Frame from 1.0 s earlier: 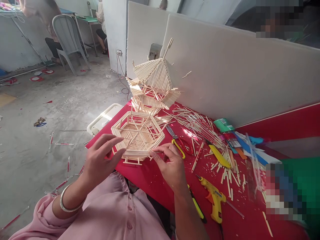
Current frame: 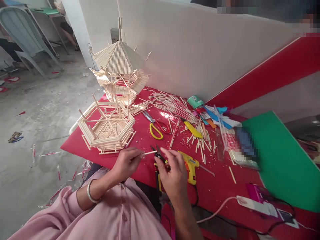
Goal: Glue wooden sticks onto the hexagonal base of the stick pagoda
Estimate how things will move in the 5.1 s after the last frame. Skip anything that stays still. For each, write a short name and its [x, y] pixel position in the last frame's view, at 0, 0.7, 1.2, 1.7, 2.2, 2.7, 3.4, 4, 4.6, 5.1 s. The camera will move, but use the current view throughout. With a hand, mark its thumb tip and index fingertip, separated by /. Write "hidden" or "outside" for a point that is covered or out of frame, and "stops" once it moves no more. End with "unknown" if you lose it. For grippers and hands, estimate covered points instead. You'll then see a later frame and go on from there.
short wooden stick: [149, 153] [142, 150] [140, 149] [140, 149] [144, 147] [147, 140] [155, 148] [159, 150] [154, 147] [141, 144]
scissors with yellow and red handles: [155, 125] [155, 125] [155, 125] [154, 126] [155, 124] [171, 166] [165, 171] [168, 172] [174, 175] [163, 151]
left hand: [144, 155]/[145, 159] [141, 152]/[141, 159] [140, 150]/[140, 158] [140, 151]/[142, 157] [144, 149]/[143, 158] [147, 142]/[146, 149] [152, 151]/[149, 158] [159, 154]/[155, 163] [153, 151]/[147, 160] [146, 146]/[146, 150]
right hand: [159, 159]/[161, 150] [154, 138]/[153, 132] [159, 129]/[162, 121] [158, 131]/[159, 120] [158, 129]/[158, 116] [163, 162]/[164, 150] [156, 168]/[157, 153] [159, 166]/[160, 154] [163, 172]/[159, 167] [154, 152]/[156, 153]

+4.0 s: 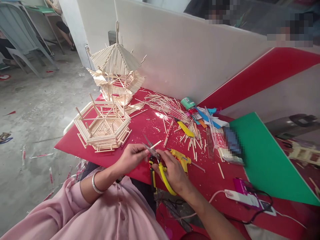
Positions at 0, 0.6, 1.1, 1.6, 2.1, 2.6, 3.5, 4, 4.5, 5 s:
short wooden stick: [153, 147] [149, 144] [136, 142] [137, 146] [141, 147] [138, 152] [137, 152] [108, 154] [84, 132] [94, 136]
scissors with yellow and red handles: [161, 168] [167, 170] [157, 148] [156, 130] [161, 164] [158, 168] [155, 131] [148, 131] stops
left hand: [152, 151]/[149, 159] [147, 147]/[142, 156] [141, 143]/[140, 147] [139, 147]/[139, 148] [146, 146]/[145, 149] [144, 151]/[143, 155] [136, 154]/[142, 153] [96, 157]/[107, 155] [63, 144]/[46, 140] [93, 147]/[105, 144]
right hand: [153, 162]/[154, 152] [156, 168]/[153, 164] [149, 148]/[151, 151] [150, 129]/[158, 127] [154, 162]/[156, 152] [149, 166]/[152, 156] [153, 133]/[158, 128] [122, 136]/[123, 139] [96, 129]/[97, 133] [106, 130]/[107, 133]

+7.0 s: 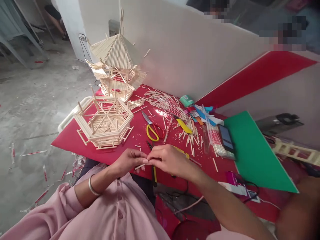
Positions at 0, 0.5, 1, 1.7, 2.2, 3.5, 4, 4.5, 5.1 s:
short wooden stick: [141, 166] [148, 144] [147, 134] [152, 135] [150, 138] [153, 143] [155, 142] [139, 146] [149, 146]
scissors with yellow and red handles: [151, 127] [151, 128] [151, 127] [163, 150] [161, 152] [166, 159] [163, 134] [152, 127] [152, 127]
left hand: [151, 160]/[149, 162] [153, 147]/[151, 147] [151, 134]/[150, 135] [157, 135]/[153, 141] [155, 137]/[151, 145] [159, 142]/[152, 151] [158, 144]/[158, 146] [137, 148]/[131, 155] [152, 152]/[145, 155]
right hand: [148, 161]/[147, 163] [157, 133]/[156, 121] [153, 130]/[155, 117] [158, 149]/[159, 138] [162, 152]/[156, 141] [166, 158]/[158, 149] [159, 134]/[161, 133] [158, 143]/[155, 134] [186, 163]/[183, 160]

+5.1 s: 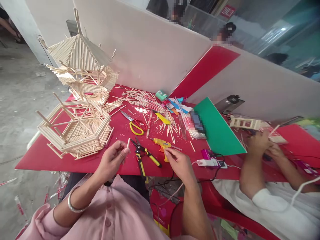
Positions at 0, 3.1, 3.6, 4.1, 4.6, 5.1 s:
short wooden stick: [128, 143] hidden hidden hidden hidden [91, 116]

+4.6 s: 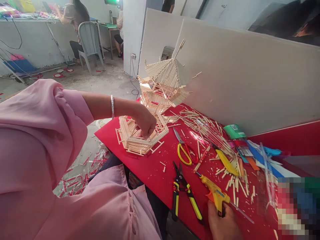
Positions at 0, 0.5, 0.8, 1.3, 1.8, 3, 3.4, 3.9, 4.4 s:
short wooden stick: hidden [160, 124] [168, 137] [182, 162] [189, 158] [192, 154] [191, 156] [193, 158] [168, 138]
scissors with yellow and red handles: [183, 148] [183, 148] [184, 145] [188, 142] [198, 186] [196, 176] [199, 179] [208, 173] [186, 149]
yellow hot glue gun: [217, 193] [234, 201] [253, 208] stops
left hand: [148, 130]/[153, 126] [155, 123]/[154, 123] [194, 152]/[188, 149] [189, 167]/[179, 166] [196, 162]/[189, 160] [196, 157]/[190, 155] [196, 158]/[191, 159] [199, 160]/[190, 162] [150, 110]/[150, 109]

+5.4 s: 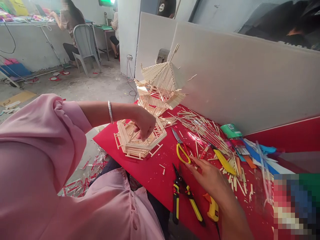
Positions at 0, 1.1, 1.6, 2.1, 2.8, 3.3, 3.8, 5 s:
left hand: [146, 106]/[145, 109] [141, 142]/[141, 141] [142, 144]/[141, 143] [141, 145]/[141, 143] [140, 147]/[139, 144] [142, 144]/[140, 143] stops
right hand: [187, 162]/[189, 157] [189, 173]/[188, 165] [187, 175]/[186, 168] [187, 175]/[186, 168] [187, 176]/[186, 168] [187, 175]/[186, 168] [187, 175]/[186, 168] [183, 171]/[182, 165]

